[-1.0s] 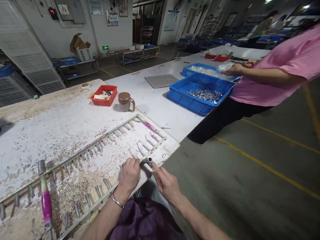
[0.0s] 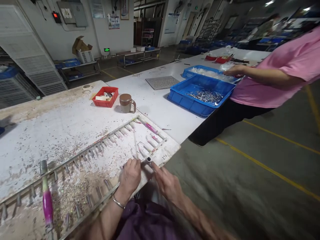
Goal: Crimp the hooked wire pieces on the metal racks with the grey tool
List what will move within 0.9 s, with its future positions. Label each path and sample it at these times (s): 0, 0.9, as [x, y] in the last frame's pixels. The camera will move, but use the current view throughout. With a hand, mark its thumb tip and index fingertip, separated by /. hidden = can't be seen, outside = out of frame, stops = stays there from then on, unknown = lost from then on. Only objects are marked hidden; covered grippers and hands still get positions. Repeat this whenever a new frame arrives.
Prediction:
grey T-shaped hammer tool: [147, 162] [161, 153]
right hand: [158, 172]/[152, 161] [166, 167]/[162, 156]

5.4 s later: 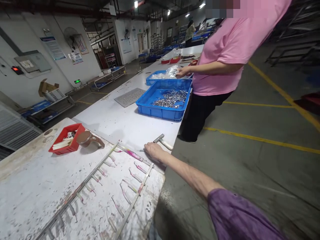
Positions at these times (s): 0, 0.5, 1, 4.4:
long metal rack with hooks and pink crossbars: [93, 217] outside outside outside
right hand: [148, 149]/[147, 150] [125, 210]/[130, 213] outside [141, 207]/[145, 207]

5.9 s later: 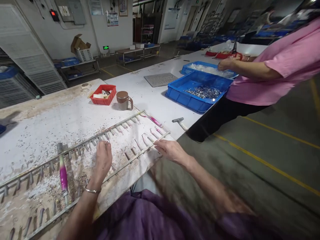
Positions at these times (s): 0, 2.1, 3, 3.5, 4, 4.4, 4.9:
left hand: [110, 144]/[110, 145] [121, 163]/[122, 167] [124, 168]/[124, 171] [125, 169]/[123, 171] [122, 164]/[128, 165] [120, 179]/[126, 175] [109, 192]/[114, 188]

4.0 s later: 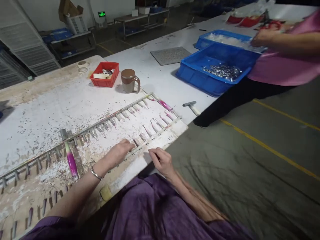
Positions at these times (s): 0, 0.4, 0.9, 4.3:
left hand: [130, 151]/[136, 152] [130, 166]/[136, 162] [119, 178]/[123, 174] [141, 150]/[149, 144]
right hand: [152, 154]/[148, 155] [168, 182]/[165, 184] [166, 188]/[162, 187] [182, 131]/[176, 132]

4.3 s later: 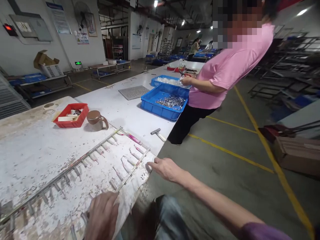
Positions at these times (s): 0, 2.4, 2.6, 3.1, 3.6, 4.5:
small red plastic basket: [71, 115] [72, 120] [73, 122] [58, 143] [53, 149] [58, 150]
left hand: [112, 206]/[120, 195] [74, 128]/[78, 132] [71, 132]/[76, 135] [48, 166]/[51, 167] [42, 178]/[43, 180] [45, 177]/[46, 179]

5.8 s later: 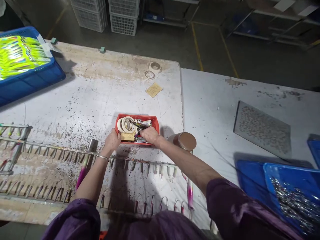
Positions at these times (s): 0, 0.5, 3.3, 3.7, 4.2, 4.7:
left hand: [119, 133]/[116, 133] [118, 133]/[117, 132] [124, 188]/[128, 181] [120, 188]/[123, 182] [126, 193]/[132, 189] [126, 195]/[133, 193]

